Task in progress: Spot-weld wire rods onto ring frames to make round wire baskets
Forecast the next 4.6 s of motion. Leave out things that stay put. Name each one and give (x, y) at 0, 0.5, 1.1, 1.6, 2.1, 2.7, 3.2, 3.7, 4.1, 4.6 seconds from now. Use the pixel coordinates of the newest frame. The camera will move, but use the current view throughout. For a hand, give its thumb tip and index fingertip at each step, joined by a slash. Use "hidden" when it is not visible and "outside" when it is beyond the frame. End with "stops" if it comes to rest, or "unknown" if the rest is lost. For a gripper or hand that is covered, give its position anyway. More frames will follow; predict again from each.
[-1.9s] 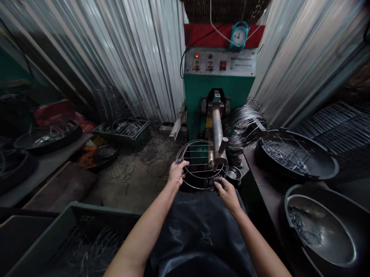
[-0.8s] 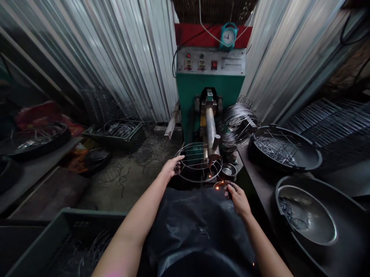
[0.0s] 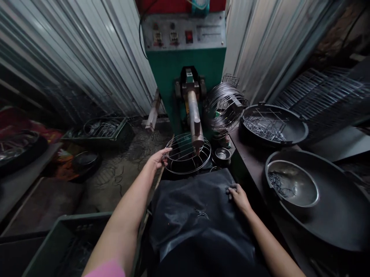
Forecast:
left hand: (173, 148)/(167, 152) (169, 157)/(164, 161) (171, 158)/(165, 163) (171, 158)/(166, 163) (171, 160)/(165, 164) (172, 158)/(167, 163) (171, 158)/(166, 163) (170, 158)/(165, 163) (171, 155)/(166, 161) (172, 154)/(168, 158)
right hand: (229, 187)/(230, 186) (230, 188)/(230, 187) (228, 188)/(231, 190) (228, 189)/(231, 190) (228, 190)/(231, 192) (217, 205)/(216, 203) (208, 212)/(203, 211) (220, 198)/(216, 196) (229, 195)/(227, 193) (212, 167)/(210, 165)

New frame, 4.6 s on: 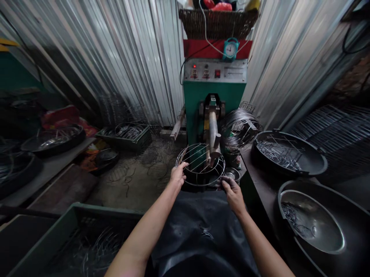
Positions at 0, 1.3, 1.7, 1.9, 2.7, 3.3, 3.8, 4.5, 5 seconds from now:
right hand: (223, 181)/(221, 180) (212, 173)/(211, 173) (212, 171)/(212, 173) (216, 172)/(214, 172) (233, 204)/(234, 203) (209, 177)/(207, 177) (212, 175)/(210, 176) (212, 171)/(210, 172) (230, 190)/(226, 187)

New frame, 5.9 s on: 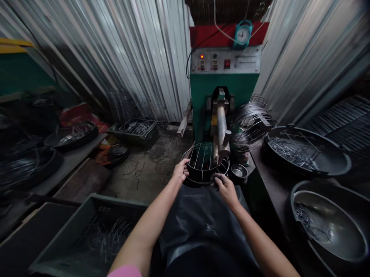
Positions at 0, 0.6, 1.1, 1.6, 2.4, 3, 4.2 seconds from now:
left hand: (189, 159)/(184, 163) (195, 158)/(189, 160) (195, 156)/(190, 159) (195, 156)/(189, 160) (187, 155)/(188, 162) (176, 183)/(174, 184) (192, 157)/(187, 159)
right hand: (216, 177)/(213, 176) (219, 174)/(217, 173) (219, 170)/(217, 171) (220, 170)/(217, 171) (230, 187)/(228, 182) (209, 227)/(208, 230) (242, 213)/(239, 212)

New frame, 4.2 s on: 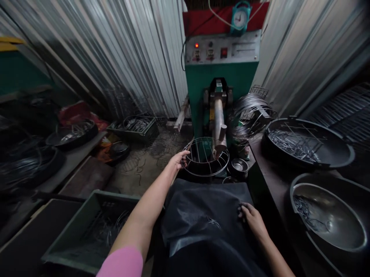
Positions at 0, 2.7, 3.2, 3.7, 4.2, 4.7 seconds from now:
right hand: (240, 206)/(238, 206) (227, 167)/(226, 164) (237, 201)/(236, 201) (210, 171)/(209, 170) (216, 168)/(215, 168) (218, 165)/(217, 165)

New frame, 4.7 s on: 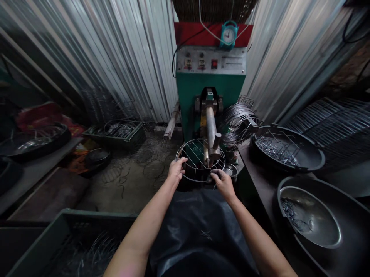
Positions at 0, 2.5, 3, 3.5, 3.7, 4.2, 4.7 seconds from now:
right hand: (211, 174)/(210, 174) (237, 225)/(233, 218) (227, 231)/(228, 230) (225, 233)/(222, 229) (222, 234)/(222, 235) (233, 213)/(231, 200) (231, 214)/(233, 198)

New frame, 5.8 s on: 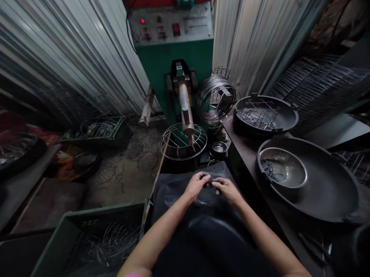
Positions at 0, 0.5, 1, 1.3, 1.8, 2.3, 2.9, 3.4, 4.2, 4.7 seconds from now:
left hand: (212, 176)/(210, 178) (206, 175)/(205, 177) (204, 178)/(204, 178) (181, 163)/(181, 161) (170, 140)/(166, 143) (170, 142)/(163, 146) (171, 146)/(166, 151) (173, 143)/(166, 146) stops
right hand: (212, 183)/(211, 185) (211, 182)/(210, 182) (203, 186)/(203, 187) (208, 186)/(209, 189) (207, 192)/(207, 193) (203, 173)/(203, 172) (210, 191)/(212, 191) (194, 152)/(195, 154) (193, 150)/(194, 151) (193, 148)/(193, 149)

